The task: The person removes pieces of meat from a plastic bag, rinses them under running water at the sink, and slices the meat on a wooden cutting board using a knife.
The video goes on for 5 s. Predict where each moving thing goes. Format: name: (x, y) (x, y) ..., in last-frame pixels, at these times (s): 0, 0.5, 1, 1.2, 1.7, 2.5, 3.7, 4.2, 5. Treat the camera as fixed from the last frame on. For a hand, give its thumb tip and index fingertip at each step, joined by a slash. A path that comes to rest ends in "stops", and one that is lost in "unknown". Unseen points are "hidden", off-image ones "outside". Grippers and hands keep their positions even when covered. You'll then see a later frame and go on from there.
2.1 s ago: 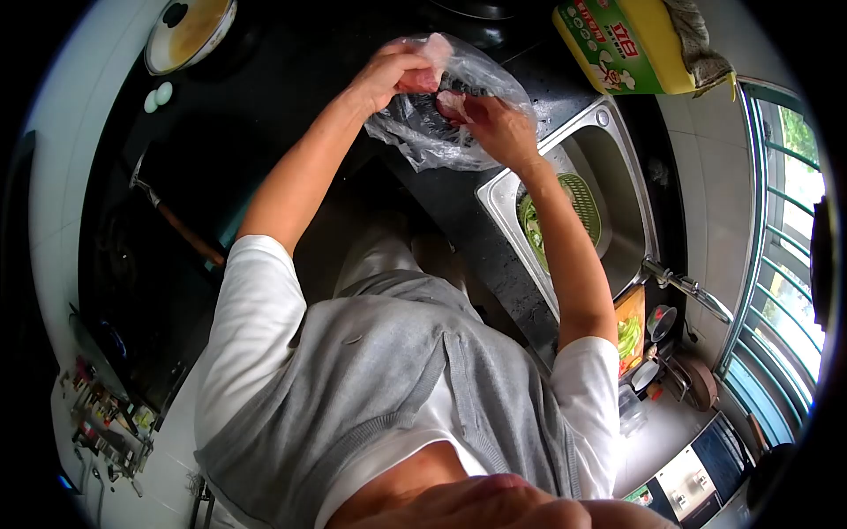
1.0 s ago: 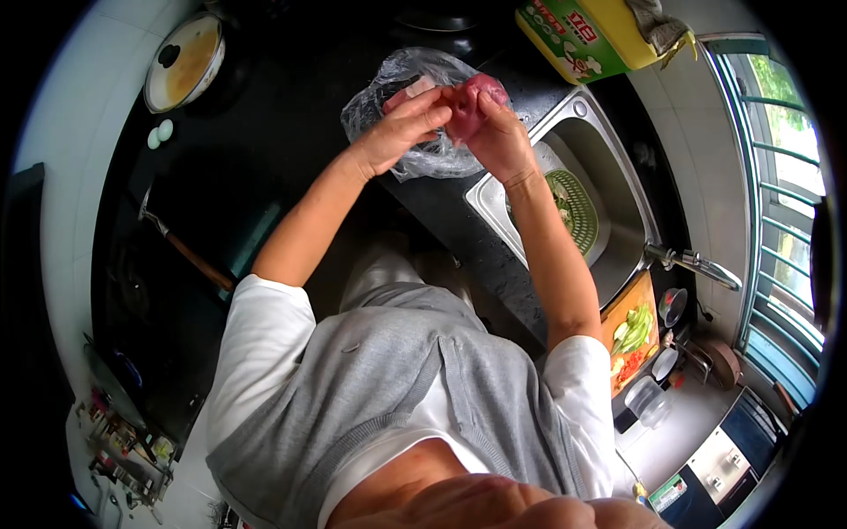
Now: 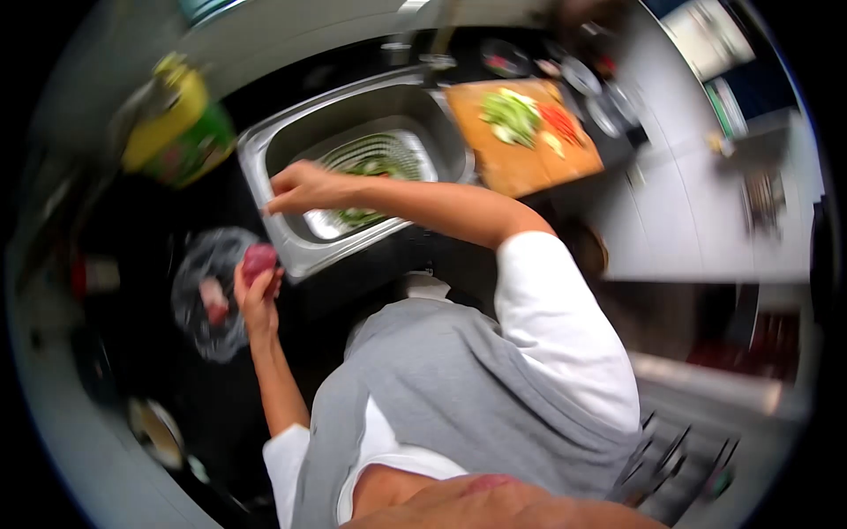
lean red meat piece: (259, 263) (386, 199) (514, 174) (524, 175) (519, 173) (510, 160) (508, 161) (507, 157) (520, 164)
cleaver with wooden handle: hidden hidden (577, 108) (577, 108) (576, 107) (601, 100) (535, 158) (512, 144) (570, 138)
left hand: (268, 270)/(256, 252) (378, 192)/(375, 182) (522, 161)/(514, 160) (534, 164)/(530, 166) (528, 160)/(525, 162) (521, 156)/(514, 154) (513, 172)/(507, 157) (512, 171)/(510, 158) (482, 104)/(477, 88)
right hand: (268, 212)/(287, 209) (353, 122)/(348, 111) (589, 110)/(590, 113) (577, 120)/(578, 124) (572, 125)/(577, 125) (603, 128)/(600, 128) (554, 181)/(550, 177) (526, 161)/(524, 160) (591, 167)/(582, 165)

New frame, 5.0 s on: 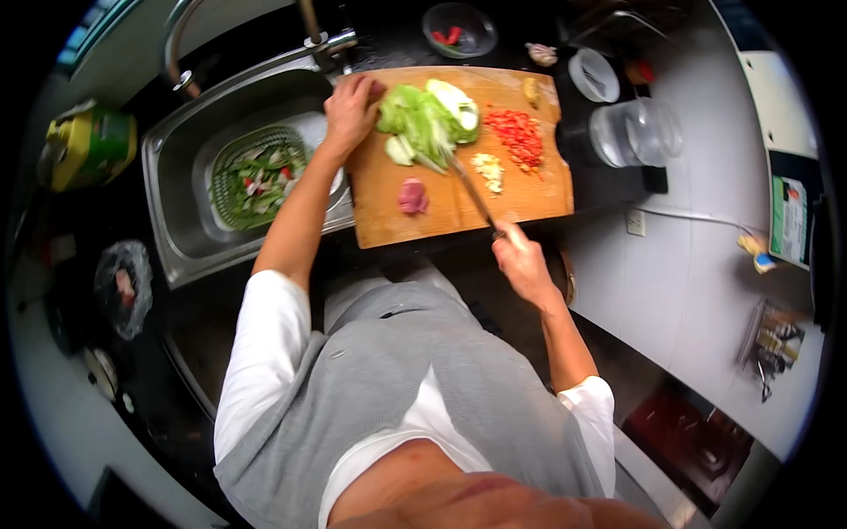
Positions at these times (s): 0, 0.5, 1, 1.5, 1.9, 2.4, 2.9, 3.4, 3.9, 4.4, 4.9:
pork piece with white fat: (124, 286) (124, 286) (124, 286) (125, 280) (101, 324) (91, 313) (265, 243) (399, 215) (391, 221) stops
cleaver with wooden handle: (470, 189) (543, 135) (586, 105) (163, 251) (116, 271) (122, 286) (371, 211) (436, 206) (414, 213) stops
left hand: (379, 102)/(373, 80) (278, 208)/(265, 187) (115, 326)/(110, 322) (131, 290)/(120, 282) (94, 337)/(98, 312) (89, 327)/(89, 299) (239, 236)/(260, 207) (402, 229)/(397, 207) (399, 226)/(399, 200) stops
right hand: (495, 242)/(494, 227) (540, 128)/(548, 126) (578, 128)/(583, 126) (196, 265)/(196, 249) (126, 266)/(137, 268) (150, 295)/(160, 292) (404, 246)/(406, 243) (459, 253)/(461, 236) (432, 267)/(438, 249) stops

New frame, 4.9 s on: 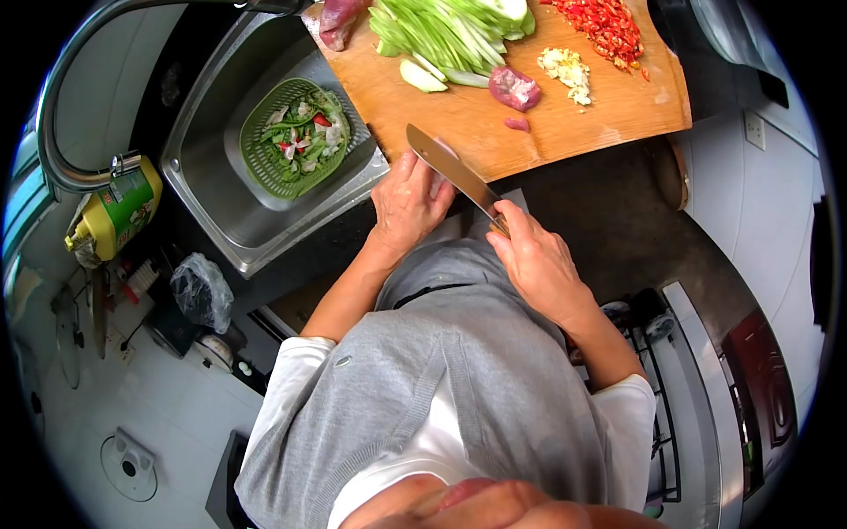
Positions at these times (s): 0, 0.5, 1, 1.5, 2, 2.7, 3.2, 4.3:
pork piece with white fat: (439, 165) (439, 163) (441, 162) (430, 161) (430, 118) (417, 139) stops
cleaver with wooden handle: (453, 169) (453, 171) (453, 169) (460, 167) (511, 129) (444, 46) outside outside
small pale meat trimming: hidden hidden hidden hidden hidden (299, 180) (220, 190) (229, 136)
left hand: (447, 179)/(440, 150) (445, 177)/(438, 147) (444, 177)/(438, 148) (431, 176)/(420, 152) (418, 137)/(417, 105) (301, 185)/(308, 164) (209, 196)/(215, 178) (225, 137)/(223, 135)
right hand: (492, 238)/(503, 209) (479, 244)/(494, 216) (488, 236)/(507, 216) (500, 225)/(518, 212) (568, 181)/(527, 208) (513, 125)/(483, 158) (327, 13)/(338, 4) outside

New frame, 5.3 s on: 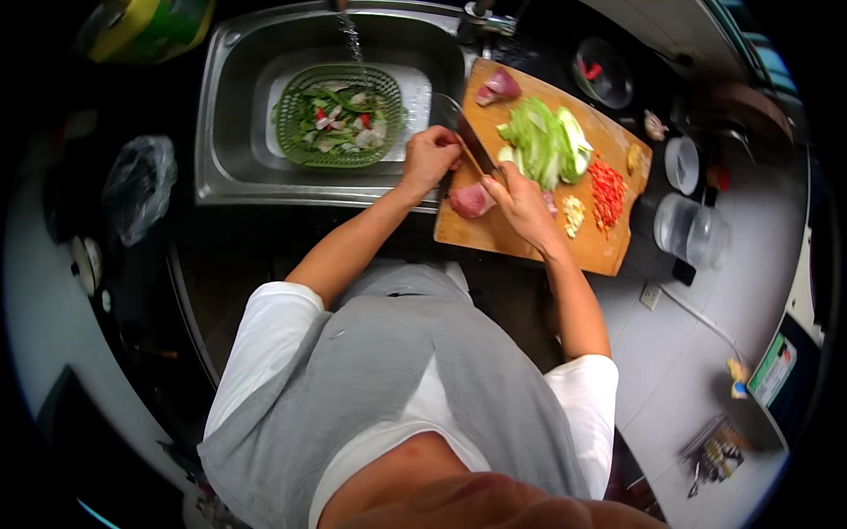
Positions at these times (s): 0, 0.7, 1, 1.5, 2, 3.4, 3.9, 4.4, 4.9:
pork piece with white fat: (471, 200) (471, 200) (471, 200) (471, 200) (471, 200) (471, 200) (471, 200) (487, 192) (472, 188)
cut-off chunk of lean red meat: (498, 87) (498, 87) (498, 87) (498, 87) (498, 87) (414, 70) (256, 116) (171, 164) (129, 197)
cleaver with wooden handle: (467, 138) (466, 135) (517, 128) (558, 171) (648, 211) (638, 181) stops
small pale meat trimming: (453, 143) (447, 152) (395, 115) hidden hidden hidden hidden hidden hidden
left hand: (458, 146)/(458, 146) (454, 153)/(449, 143) (401, 120)/(402, 112) (424, 153)/(418, 151) (357, 112)/(364, 88) (424, 79)/(431, 62) (140, 166)/(126, 159) (487, 218)/(496, 188) (474, 188)/(499, 180)
right hand: (485, 181)/(494, 169) (479, 170)/(495, 164) (517, 177)/(521, 169) (534, 222)/(538, 199) (636, 240)/(644, 238) (646, 195)/(646, 184) (588, 158)/(588, 149) (529, 219)/(554, 203) (558, 219)/(559, 212)

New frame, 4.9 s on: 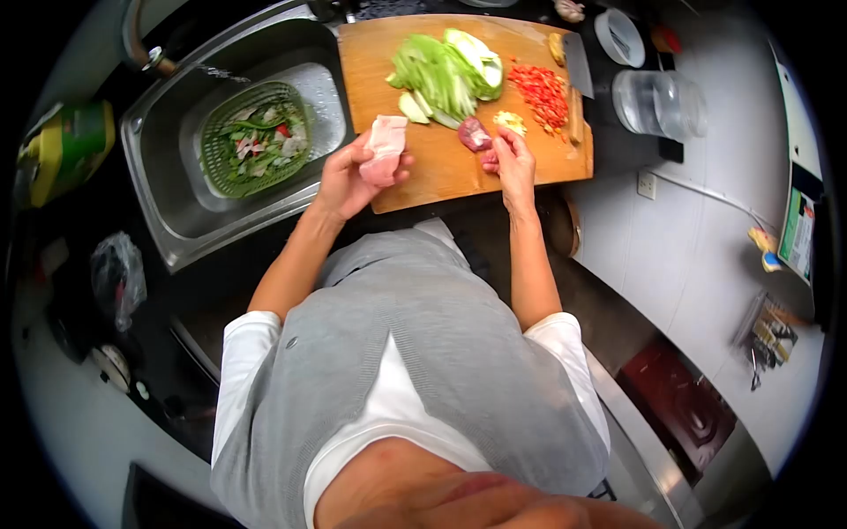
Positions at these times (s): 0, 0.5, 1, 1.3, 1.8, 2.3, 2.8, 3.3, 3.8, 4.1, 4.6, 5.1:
pork piece with white fat: (384, 149) (301, 133) (242, 116) (238, 90) (250, 127) (224, 166) (245, 133) (223, 138) (232, 155) (316, 156) (429, 159) (429, 159)
lean red meat piece: (475, 135) (491, 132) (400, 19) (351, 44) (282, 92) (234, 137) (254, 127) hidden hidden hidden (363, 138) (391, 117)
left hand: (368, 151)/(398, 130) (271, 131)/(291, 117) (214, 119)/(235, 105) (207, 99)/(228, 83) (226, 125)/(238, 115) (196, 173)/(208, 150) (213, 137)/(229, 116) (230, 139)/(221, 134) (236, 150)/(237, 150) (310, 157)/(324, 133) (381, 139)/(379, 125) (426, 167)/(409, 133)
right hand: (493, 141)/(493, 133) (493, 149)/(496, 129) outside outside (289, 78)/(293, 71) (214, 127)/(216, 129) (233, 111)/(230, 111) outside (447, 75)/(458, 56) (412, 121)/(403, 108) (588, 131)/(592, 121) (577, 131)/(584, 112)

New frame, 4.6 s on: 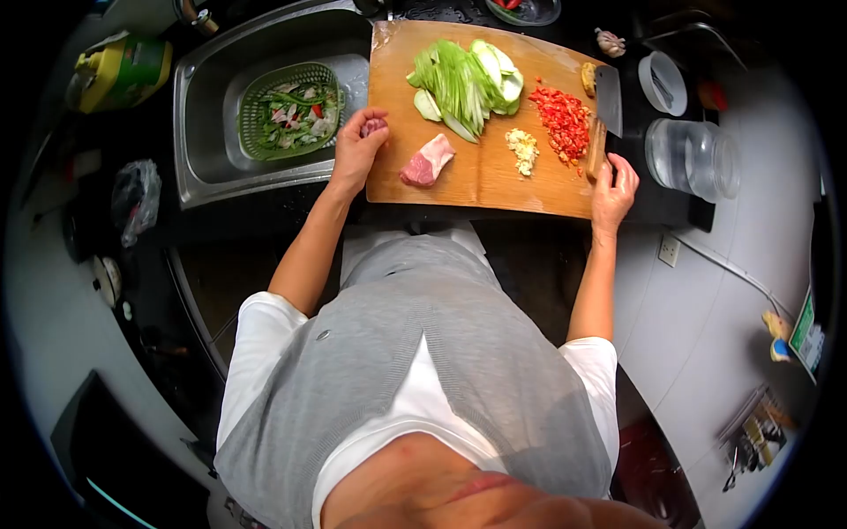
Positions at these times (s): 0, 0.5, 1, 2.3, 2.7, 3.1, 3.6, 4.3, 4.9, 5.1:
pork piece with white fat: (427, 160) (427, 160) (426, 166) (422, 165) (410, 170) (403, 168) (408, 158) (413, 160) stops
lean red meat piece: (373, 127) (403, 113) stops
cleaver with wooden handle: (606, 108) (609, 109) (616, 161) (432, 175) (433, 159) (428, 160) (393, 188) (399, 186) (398, 182) (414, 191)
left hand: (387, 130)/(389, 117) (419, 163)/(407, 126) (422, 194)/(414, 175) (408, 178)/(405, 163) (400, 174)/(407, 157) (388, 170)/(395, 159) (401, 178)/(389, 164) (407, 181)/(393, 165) (408, 188)/(401, 162) (405, 189)/(401, 163)
right hand: (604, 165)/(609, 155) (594, 165)/(607, 148) (576, 212)/(596, 186) (443, 229)/(453, 209) (437, 210)/(444, 198) (434, 213)/(439, 201) (413, 243)/(429, 202) (419, 239)/(434, 204) (420, 232)/(433, 200) (433, 244)/(447, 215)

